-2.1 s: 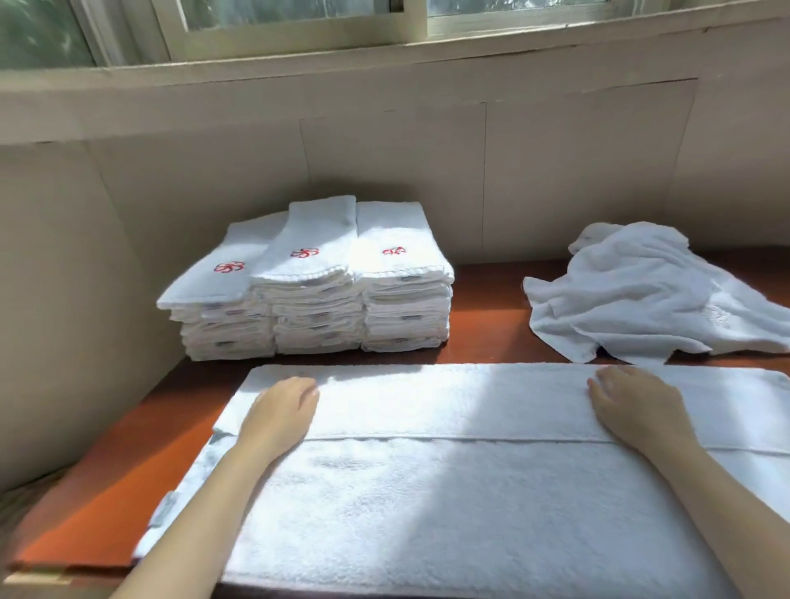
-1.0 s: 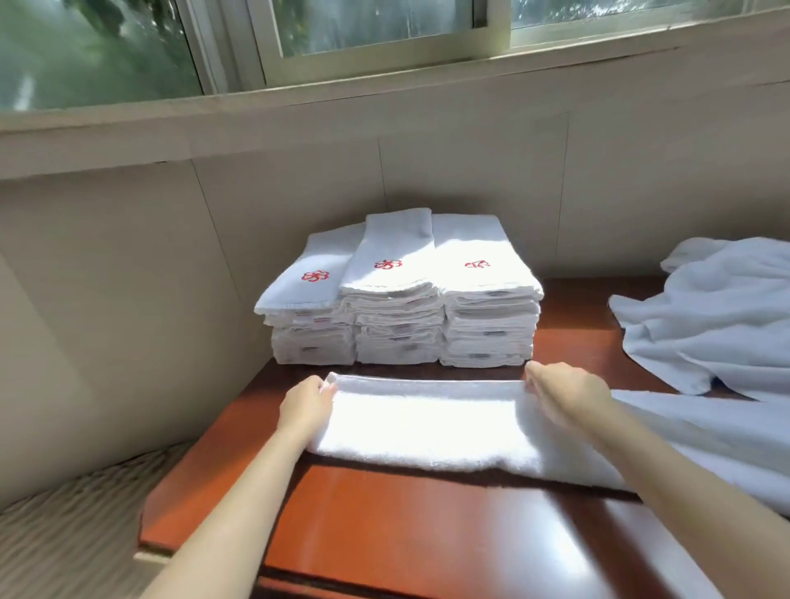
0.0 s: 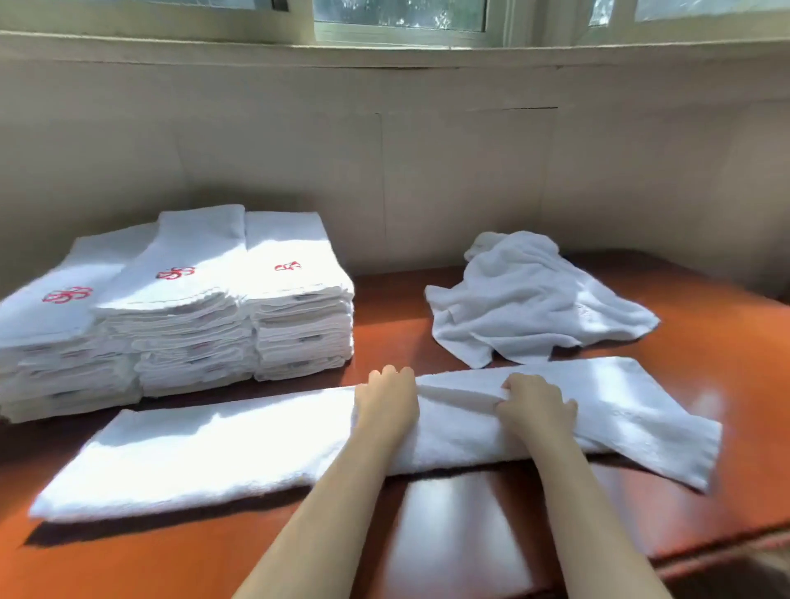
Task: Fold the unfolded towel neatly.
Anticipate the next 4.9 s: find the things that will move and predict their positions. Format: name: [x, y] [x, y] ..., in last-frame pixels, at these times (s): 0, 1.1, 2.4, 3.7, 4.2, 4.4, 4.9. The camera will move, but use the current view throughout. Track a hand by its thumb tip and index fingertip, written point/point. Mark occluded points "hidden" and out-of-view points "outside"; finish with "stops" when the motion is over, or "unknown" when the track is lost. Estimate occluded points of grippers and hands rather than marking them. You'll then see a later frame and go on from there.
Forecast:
white towel with purple flower emblem: [401, 432] [401, 450] [439, 448] [448, 440] [510, 443] [504, 445] [534, 442]
left hand: [394, 390]/[402, 381] [445, 387]/[443, 388] [137, 444]/[130, 433] [361, 391]/[393, 389] [423, 418]/[405, 383] [413, 415]/[375, 376] [439, 402]/[389, 386]
right hand: [511, 398]/[505, 385] [699, 407]/[693, 410] [342, 421]/[353, 391] [496, 374]/[481, 368] [593, 416]/[600, 376] [610, 410]/[610, 372] [694, 425]/[688, 406]

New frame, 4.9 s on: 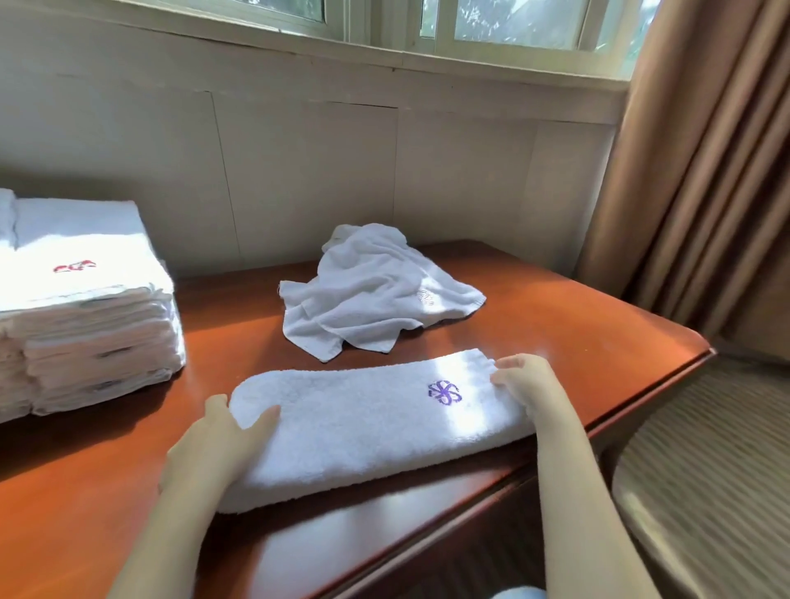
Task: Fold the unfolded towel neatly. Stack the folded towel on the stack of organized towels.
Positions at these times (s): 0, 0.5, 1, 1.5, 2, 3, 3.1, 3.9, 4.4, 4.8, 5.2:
white towel with purple flower emblem: [370, 422] [382, 424] [390, 419] [394, 419] [374, 416] [273, 436] [234, 396] [67, 233] [76, 230] [63, 237] [70, 231]
left hand: [271, 402]/[218, 394] [276, 404]/[230, 414] [313, 424]/[271, 435] [304, 459]/[286, 423] [278, 413]/[184, 372] [220, 442]/[218, 371] [179, 404]/[178, 332] [31, 244]/outside [42, 242]/[24, 233] [40, 269]/[29, 250] [66, 362]/[61, 311]
right hand: [495, 381]/[492, 367] [512, 370]/[514, 367] [515, 373]/[523, 373] [435, 353]/[428, 337] [373, 387]/[383, 363] [312, 427]/[279, 361] [282, 397]/[248, 321] [106, 212]/[115, 218] [117, 234]/[113, 226] [64, 246]/[71, 231] [135, 314]/[126, 260]

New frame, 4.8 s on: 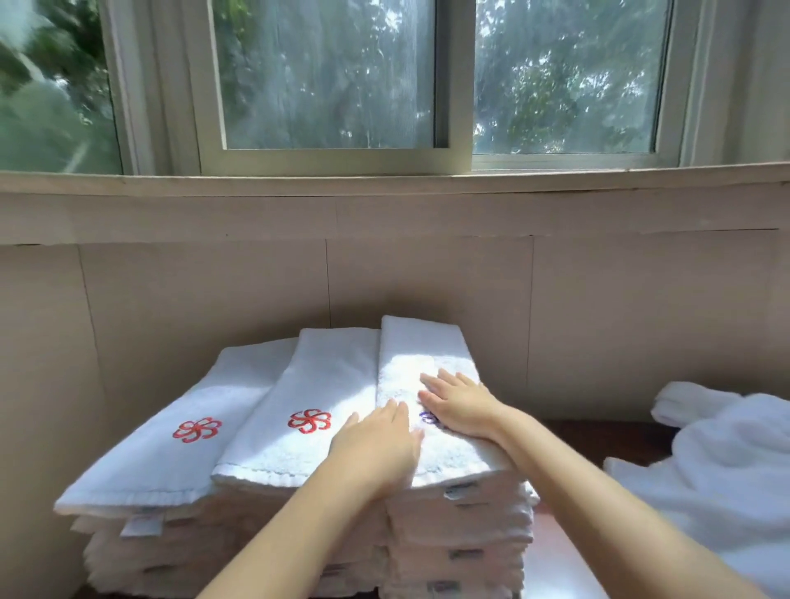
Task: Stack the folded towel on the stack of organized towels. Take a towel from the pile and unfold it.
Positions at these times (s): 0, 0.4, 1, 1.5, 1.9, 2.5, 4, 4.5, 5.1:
white towel with red flower emblem: [728, 488] [728, 488] [750, 519] [773, 569] outside outside outside outside outside
left hand: [415, 425]/[402, 397] [436, 565]/[437, 490] outside outside outside outside outside outside outside
right hand: [421, 392]/[421, 372] [509, 519]/[497, 435] outside outside outside outside outside unknown

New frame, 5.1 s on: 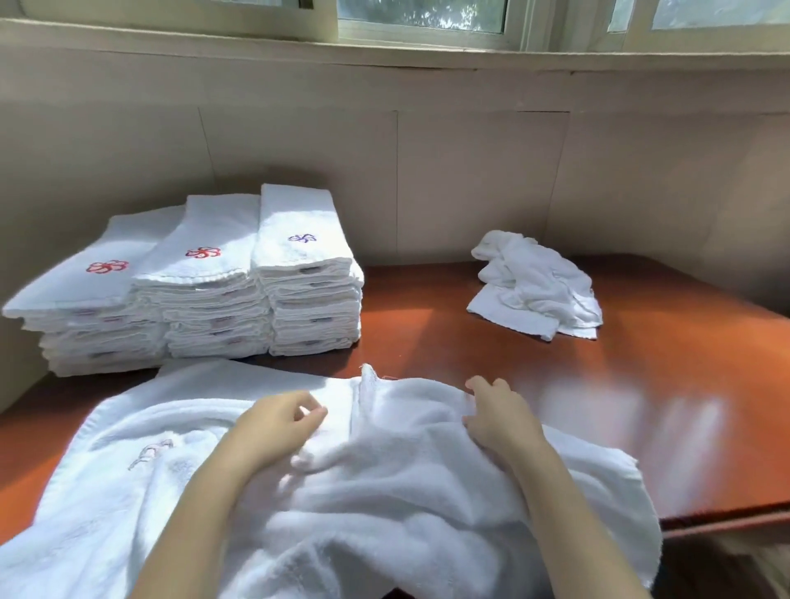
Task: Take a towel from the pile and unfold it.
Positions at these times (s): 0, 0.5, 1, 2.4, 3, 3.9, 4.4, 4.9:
white towel with red flower emblem: [352, 482] [348, 462] [345, 452] [302, 426] [341, 473] [340, 475] [386, 431] [383, 453]
left hand: [317, 410]/[325, 414] [166, 389]/[167, 384] [174, 426]/[170, 406] [119, 334]/[114, 330] [31, 490]/[34, 485] [418, 374]/[414, 376] [549, 397]/[548, 394] [404, 385]/[399, 376]
right hand: [473, 411]/[470, 386] [489, 325]/[483, 310] [449, 380]/[446, 371] [415, 306]/[412, 304] [428, 398]/[430, 400] [516, 413]/[514, 386] [573, 341]/[559, 353] [582, 371]/[566, 354]

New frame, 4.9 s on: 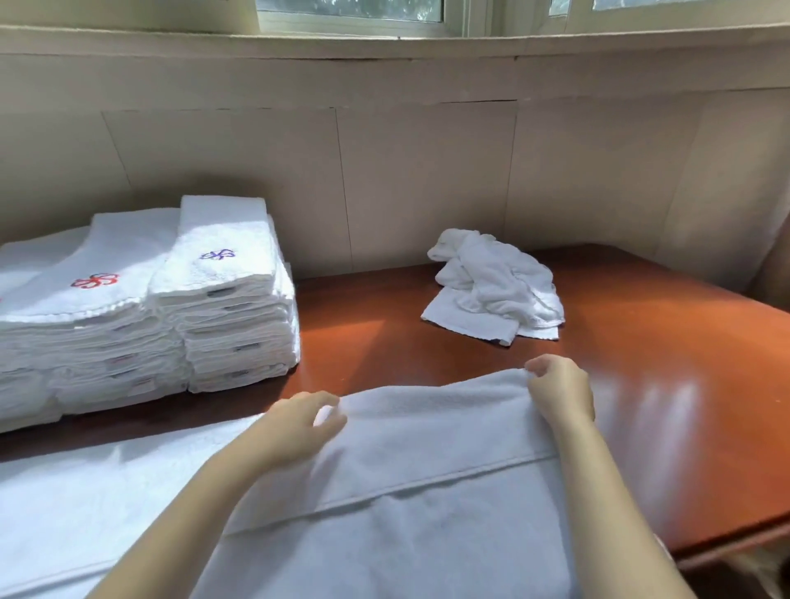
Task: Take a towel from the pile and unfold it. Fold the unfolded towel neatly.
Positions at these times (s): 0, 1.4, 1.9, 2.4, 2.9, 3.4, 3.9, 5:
white towel with red flower emblem: [321, 500] [316, 503] [279, 526] [277, 515] [252, 512] [223, 545] [247, 452] [260, 488]
left hand: [340, 418]/[339, 405] [301, 440]/[297, 400] [175, 477]/[175, 436] [31, 496]/[30, 462] outside outside outside [279, 429]/[308, 412]
right hand: [544, 380]/[527, 361] [473, 386]/[493, 367] [414, 429]/[409, 412] [250, 453]/[262, 418] [147, 565]/[153, 516] outside [244, 398]/[246, 405] [442, 426]/[436, 431]

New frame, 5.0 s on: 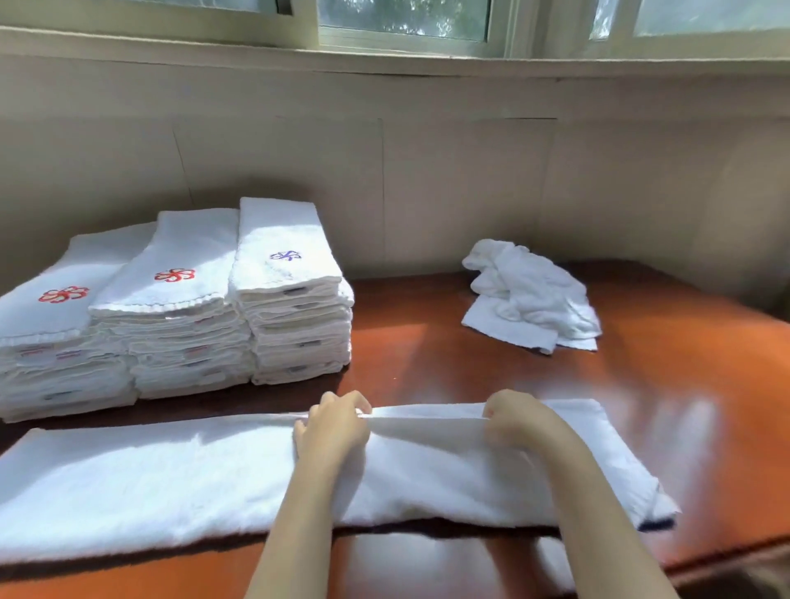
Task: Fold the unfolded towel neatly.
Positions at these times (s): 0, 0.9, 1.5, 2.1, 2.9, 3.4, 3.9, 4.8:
white towel with red flower emblem: [333, 475] [363, 466] [370, 466] [353, 466] [369, 461] [356, 467] [349, 459] [370, 463]
left hand: [346, 422]/[370, 408] [383, 399]/[398, 403] [394, 403]/[404, 403] [338, 411]/[335, 393] outside [53, 513]/[41, 508] outside [259, 391]/[267, 373]
right hand: [503, 427]/[501, 431] [606, 394]/[615, 399] [445, 422]/[448, 413] [385, 440]/[387, 414] [314, 454]/[310, 431] [246, 491]/[253, 461] [282, 447]/[297, 423] [306, 412]/[311, 415]

